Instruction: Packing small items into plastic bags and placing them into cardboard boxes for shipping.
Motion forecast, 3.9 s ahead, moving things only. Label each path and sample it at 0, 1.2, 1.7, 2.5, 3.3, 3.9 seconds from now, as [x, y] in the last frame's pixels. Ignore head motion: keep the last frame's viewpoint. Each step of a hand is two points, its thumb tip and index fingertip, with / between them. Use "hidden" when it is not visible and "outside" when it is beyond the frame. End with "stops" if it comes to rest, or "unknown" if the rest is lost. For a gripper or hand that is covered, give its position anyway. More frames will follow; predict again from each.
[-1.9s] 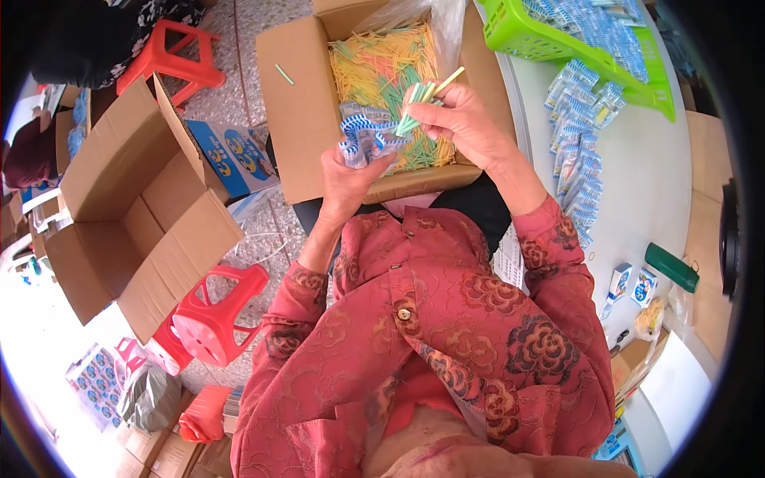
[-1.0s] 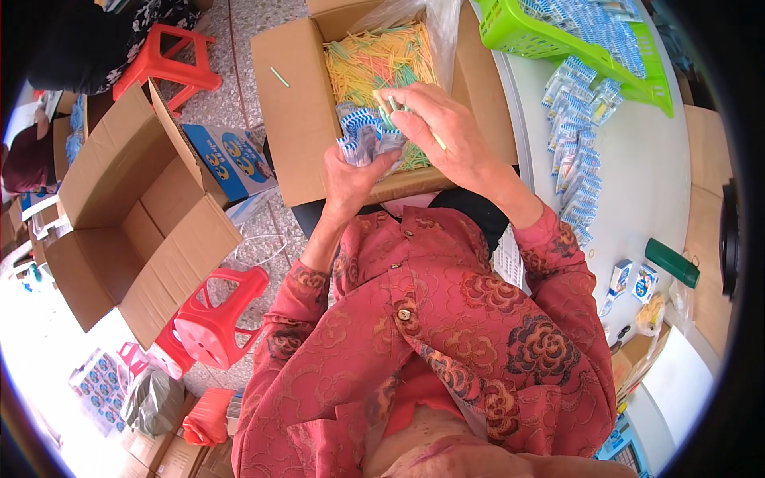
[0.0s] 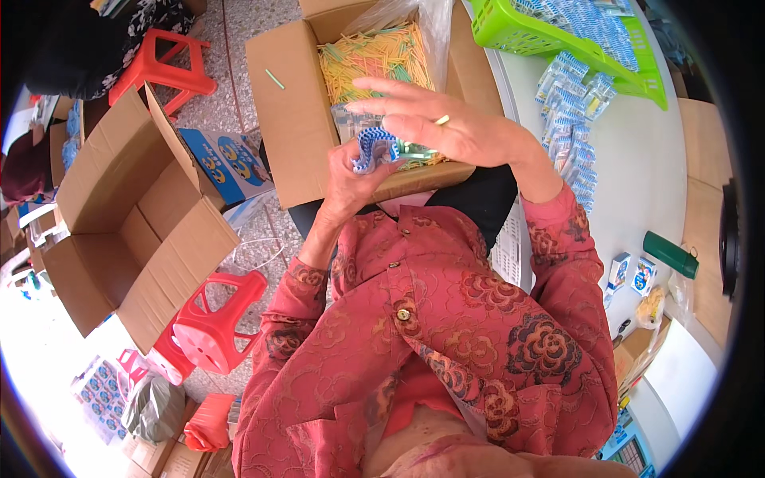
stack of blue-striped plastic bags: [372, 147] [352, 141] [348, 135] [352, 136] [386, 142] [409, 143]
bunch of green and yellow sticks: [412, 149] [393, 130] [399, 99] [479, 105] [582, 110] hidden
blue-striped plastic bag: [404, 155] [389, 151] [400, 137] [479, 101] [586, 107] [599, 104]
left hand: [397, 163]/[388, 151] [393, 159]/[382, 135] [385, 153]/[369, 123] [369, 135]/[368, 114] [403, 150]/[403, 136] [433, 163]/[428, 138]
right hand: [395, 129]/[363, 101] [419, 136]/[412, 126] [422, 120]/[423, 114] [505, 100]/[506, 90] [601, 103]/[600, 97] [458, 159]/[472, 142]

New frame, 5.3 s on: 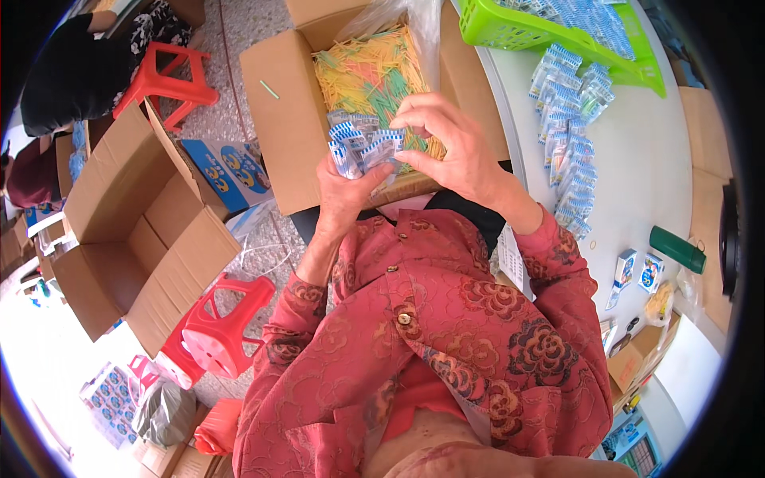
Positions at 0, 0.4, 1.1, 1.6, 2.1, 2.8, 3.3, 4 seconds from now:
stack of blue-striped plastic bags: [348, 151] [343, 148] [319, 149] [326, 152] [321, 151] [318, 150] [333, 161] [354, 161]
bunch of green sticks: hidden hidden hidden hidden hidden [398, 129] [404, 160] [433, 125]
blue-striped plastic bag: [382, 149] [371, 151] [351, 153] [356, 154] [351, 151] [349, 154] [366, 161] [390, 164]
left hand: [389, 165]/[376, 144] [382, 162]/[368, 145] [354, 156]/[341, 144] [360, 161]/[347, 151] [354, 157]/[344, 151] [356, 159]/[342, 144] [367, 172]/[359, 156] [388, 174]/[372, 157]
right hand: [405, 152]/[403, 128] [386, 155]/[388, 140] [401, 108]/[403, 108] [388, 114]/[389, 112] [377, 112]/[376, 113] [392, 131]/[394, 128] [399, 172]/[402, 169] [410, 142]/[405, 133]

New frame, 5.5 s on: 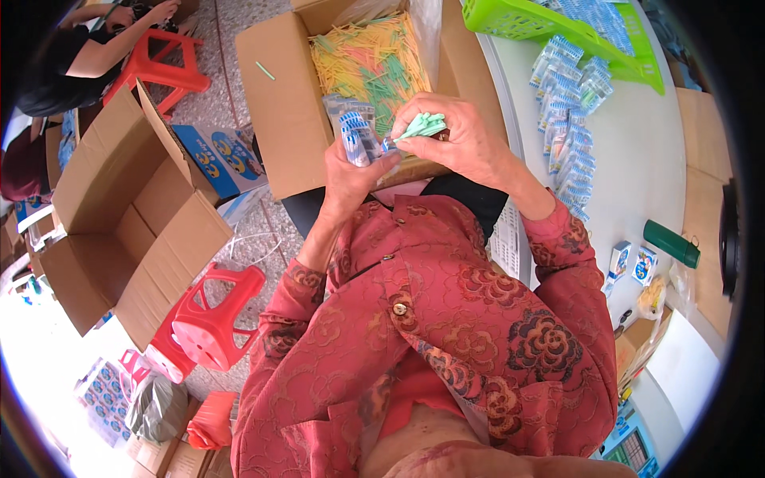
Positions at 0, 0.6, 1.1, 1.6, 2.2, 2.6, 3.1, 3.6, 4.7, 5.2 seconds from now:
stack of blue-striped plastic bags: [357, 139] [358, 137] [344, 138] [357, 135] [378, 135] [396, 129] [372, 143] [357, 148] [292, 144] [296, 137]
bunch of green sticks: [422, 127] [405, 125] [393, 123] [468, 115] [591, 105] [598, 103] [598, 103] [598, 103] hidden hidden
blue-striped plastic bag: [387, 149] [392, 144] [385, 146] [466, 102] [592, 100] [595, 89] stops
blue-striped plastic bag: hidden hidden hidden hidden hidden hidden [396, 145] [393, 156] [324, 140] [330, 136]
left hand: [396, 156]/[378, 144] [395, 154]/[382, 133] [392, 156]/[376, 127] [383, 142]/[380, 123] [398, 141]/[400, 132] [423, 142]/[420, 130] [404, 157]/[398, 144] [386, 162]/[384, 152] [327, 146]/[311, 131] [335, 140]/[319, 131]
right hand: [406, 143]/[404, 134] [411, 114]/[394, 106] [421, 126]/[402, 105] [499, 93]/[495, 83] [609, 101]/[607, 95] [588, 90]/[598, 76] [403, 156]/[408, 133] [404, 153]/[406, 135] [386, 83]/[386, 81] [358, 86]/[360, 84]

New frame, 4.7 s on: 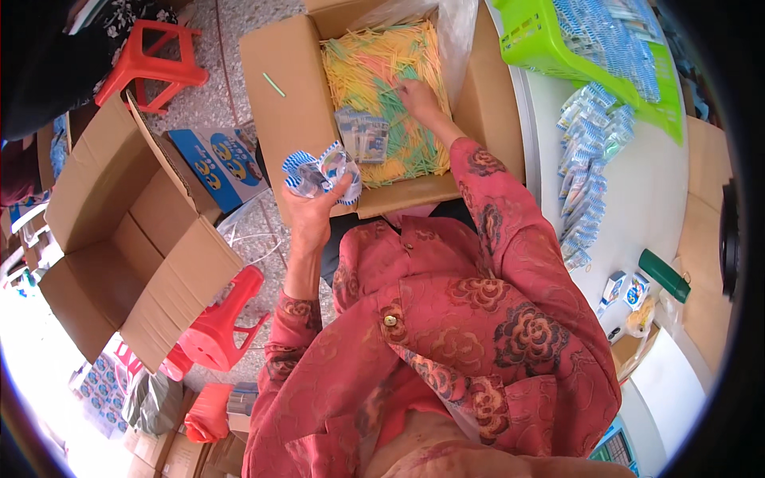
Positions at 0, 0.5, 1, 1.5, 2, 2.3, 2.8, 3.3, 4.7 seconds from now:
stack of blue-striped plastic bags: [307, 174] [311, 166] [311, 167] [325, 164] [338, 169] [350, 163] [368, 163] [372, 161] [365, 163]
bunch of yellow sticks: hidden hidden hidden [392, 91] [406, 158] [456, 102] [439, 205] [445, 187] [411, 153]
blue-striped plastic bag: [342, 172] [348, 165] [347, 163] [360, 165] [373, 178] [385, 172] [398, 190] [401, 190] [405, 185]
left hand: [345, 179]/[327, 160] [353, 172]/[336, 160] [353, 172]/[337, 160] [360, 172]/[346, 160] [371, 180]/[361, 169] [382, 178]/[379, 167] [401, 179]/[397, 168] [403, 182]/[399, 171] [407, 182]/[397, 149]
right hand: [400, 93]/[400, 90] [371, 94]/[373, 91] [367, 93]/[366, 89] [386, 97]/[393, 99] [401, 166]/[406, 161] [427, 109]/[426, 101] [428, 199]/[423, 189] [423, 188]/[422, 176] [449, 141]/[401, 113]

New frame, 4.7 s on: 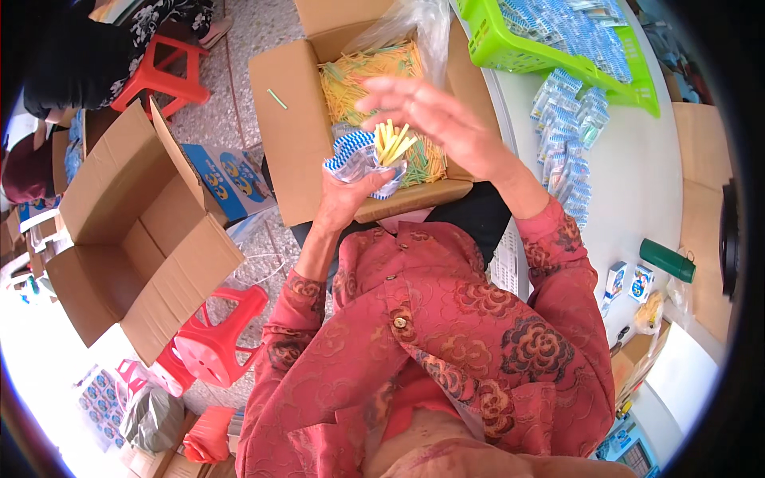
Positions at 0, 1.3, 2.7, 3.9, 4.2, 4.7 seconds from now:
stack of blue-striped plastic bags: [353, 158] [375, 156] [364, 166] [322, 170] [301, 170] [299, 166]
bunch of yellow sticks: [391, 143] [606, 136] [592, 122] [592, 122] [592, 122] hidden
blue-striped plastic bag: [387, 172] [602, 129] [592, 117] stops
blue-striped plastic bag: hidden hidden [397, 184] [358, 187] [337, 170] [333, 166]
left hand: [390, 172]/[381, 145] [396, 160]/[399, 151] [394, 185]/[387, 160] [359, 180]/[349, 173] [340, 173]/[330, 164] [336, 168]/[319, 160]
right hand: [411, 116]/[373, 102] [624, 129]/[621, 121] [411, 164]/[410, 155] [374, 140]/[374, 135] [375, 101]/[376, 100] [364, 113]/[362, 113]

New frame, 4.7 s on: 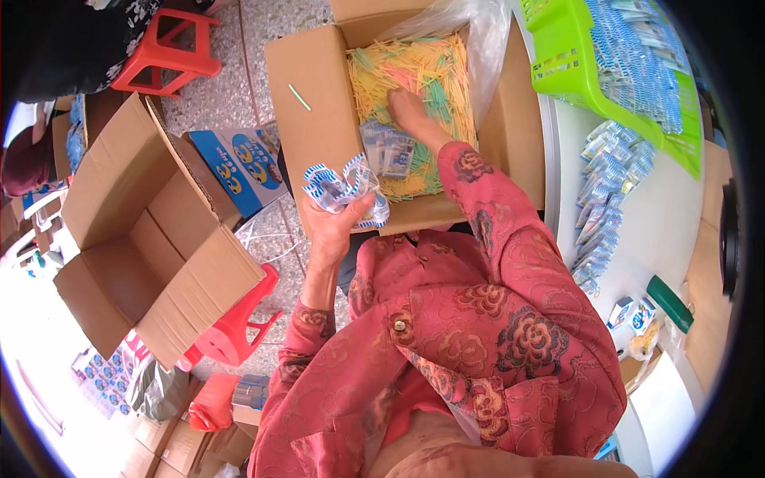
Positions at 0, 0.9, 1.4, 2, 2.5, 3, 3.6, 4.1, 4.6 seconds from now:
stack of blue-striped plastic bags: [326, 189] [330, 188] [332, 193] [343, 203] [380, 209] [387, 212] [404, 212] [403, 212] [397, 215]
bunch of yellow sticks: hidden hidden [399, 105] [432, 179] [488, 169] [476, 222] [477, 204] [462, 225] [456, 243]
blue-striped plastic bag: [366, 191] [370, 191] [375, 195] [388, 210] [413, 225] [421, 229] [433, 221] [435, 231] [433, 235]
left hand: [369, 195]/[349, 183] [371, 195]/[351, 181] [376, 198]/[356, 186] [387, 215]/[367, 201] [417, 229]/[411, 212] [428, 232]/[419, 214] [425, 225]/[420, 212] [440, 230]/[434, 212] [437, 238]/[431, 214]
right hand: [394, 104]/[392, 104] [391, 106]/[393, 100] [394, 107]/[396, 96] [423, 183]/[424, 176] [476, 173]/[474, 156] [462, 231]/[463, 210] [461, 217]/[463, 198] [454, 240]/[459, 212] [471, 252]/[445, 207]

